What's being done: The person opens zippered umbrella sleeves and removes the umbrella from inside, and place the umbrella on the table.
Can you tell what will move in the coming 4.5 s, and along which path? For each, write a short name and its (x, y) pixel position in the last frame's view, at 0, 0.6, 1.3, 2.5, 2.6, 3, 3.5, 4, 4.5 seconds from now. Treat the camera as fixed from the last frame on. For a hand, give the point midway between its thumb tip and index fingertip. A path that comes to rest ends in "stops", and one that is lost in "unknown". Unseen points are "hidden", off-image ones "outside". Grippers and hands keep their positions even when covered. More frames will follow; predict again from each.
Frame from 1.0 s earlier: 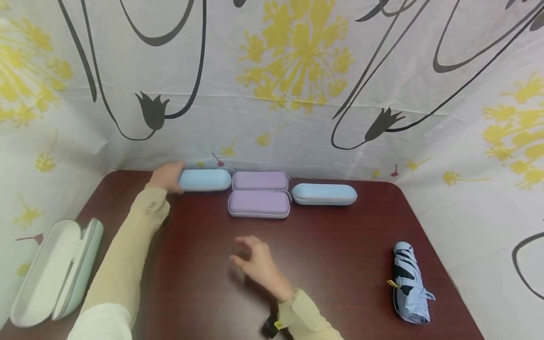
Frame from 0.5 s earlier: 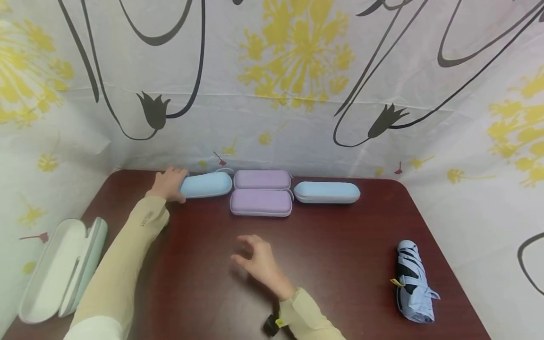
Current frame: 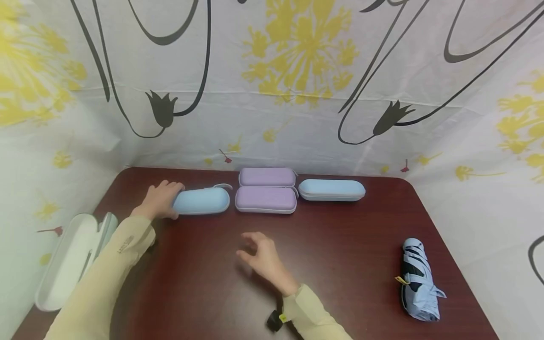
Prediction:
light blue zippered umbrella case: (198, 201) (210, 235) (238, 247) (252, 252) (252, 252) (253, 248) (249, 251) (249, 257) (249, 260)
left hand: (184, 202) (196, 231) (224, 245) (241, 249) (243, 248) (246, 247) (247, 250) (248, 259) (249, 262)
right hand: (245, 244) (250, 240) (266, 248) (281, 238) (281, 237) (292, 237) (296, 250) (286, 256) (273, 263)

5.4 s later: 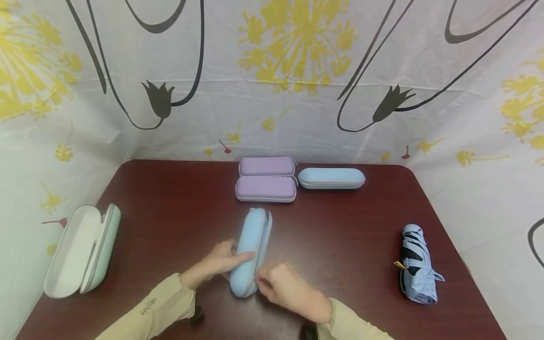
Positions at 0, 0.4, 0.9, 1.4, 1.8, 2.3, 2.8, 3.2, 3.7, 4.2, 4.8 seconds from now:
light blue zippered umbrella case: (251, 252) (251, 253) (255, 253) (257, 257) (257, 255) (257, 254) (261, 251) (262, 249) (263, 246) stops
left hand: (252, 254) (254, 254) (257, 228) (262, 235) (252, 236) (248, 240) (248, 242) (248, 244) (250, 246) (245, 245) (245, 246)
right hand: (265, 284) (268, 291) (277, 292) (281, 291) (296, 275) (301, 265) (307, 268) (308, 268) (300, 266) (283, 267) (260, 270)

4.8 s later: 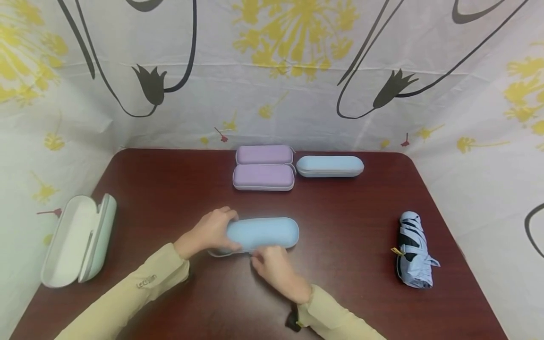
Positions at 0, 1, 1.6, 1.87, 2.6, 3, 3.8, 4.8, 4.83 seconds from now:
left hand: (244, 236) (242, 237) (247, 224) (253, 217) (260, 214) (260, 235) (259, 235) (253, 238) (253, 238)
right hand: (259, 259) (272, 230) (285, 240) (281, 253) (273, 257) (274, 249) (278, 249) stops

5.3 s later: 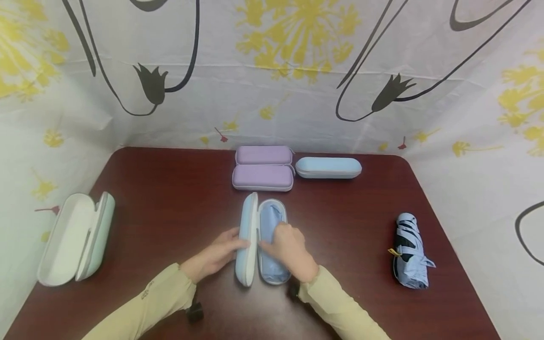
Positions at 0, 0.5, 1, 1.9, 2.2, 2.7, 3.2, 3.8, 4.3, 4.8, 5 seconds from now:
light blue zippered umbrella case: (260, 240) (261, 240) (260, 239) (186, 225) (155, 219) (130, 216) (132, 215) (127, 215) (122, 216) stops
plain blue folded umbrella: (274, 243) (274, 241) (283, 235) (362, 235) (376, 238) (385, 238) stops
left hand: (255, 237) (256, 237) (255, 236) (179, 221) (150, 213) (135, 215) (134, 214) (138, 203) (191, 185) (231, 169) (238, 169)
right hand: (273, 242) (276, 238) (289, 225) (370, 227) (383, 231) (391, 236) (391, 236) (379, 223) (333, 205) (299, 191) (296, 188)

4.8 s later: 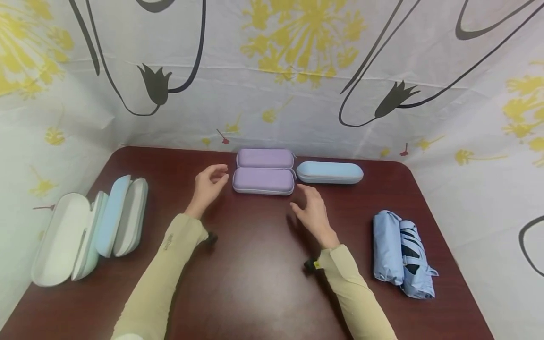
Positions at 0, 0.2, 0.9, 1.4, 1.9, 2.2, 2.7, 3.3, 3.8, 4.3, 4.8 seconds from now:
purple zippered umbrella case: (264, 180) (264, 180) (263, 180) (263, 181) (261, 188) (259, 196) (259, 210) (260, 226) (260, 232) stops
left hand: (232, 171) (239, 171) (242, 173) (242, 174) (239, 182) (237, 189) (236, 204) (234, 220) (234, 224) (245, 227) (247, 229)
right hand: (300, 195) (297, 192) (293, 189) (294, 188) (293, 194) (293, 202) (294, 218) (295, 234) (297, 242) (301, 225) (296, 219)

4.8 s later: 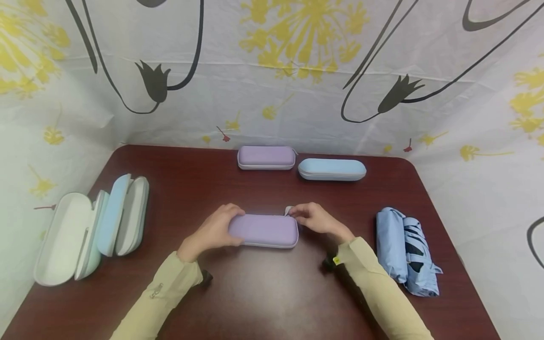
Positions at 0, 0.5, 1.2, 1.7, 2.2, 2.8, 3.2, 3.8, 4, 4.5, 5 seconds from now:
left hand: (248, 227) (241, 228) (240, 227) (241, 228) (242, 228) (243, 230) (245, 236) (252, 248) (253, 249) (257, 255) (261, 259)
right hand: (298, 217) (297, 219) (296, 217) (308, 229) (308, 248) (299, 244) (294, 242) (296, 235) (296, 235) (295, 232) (291, 238)

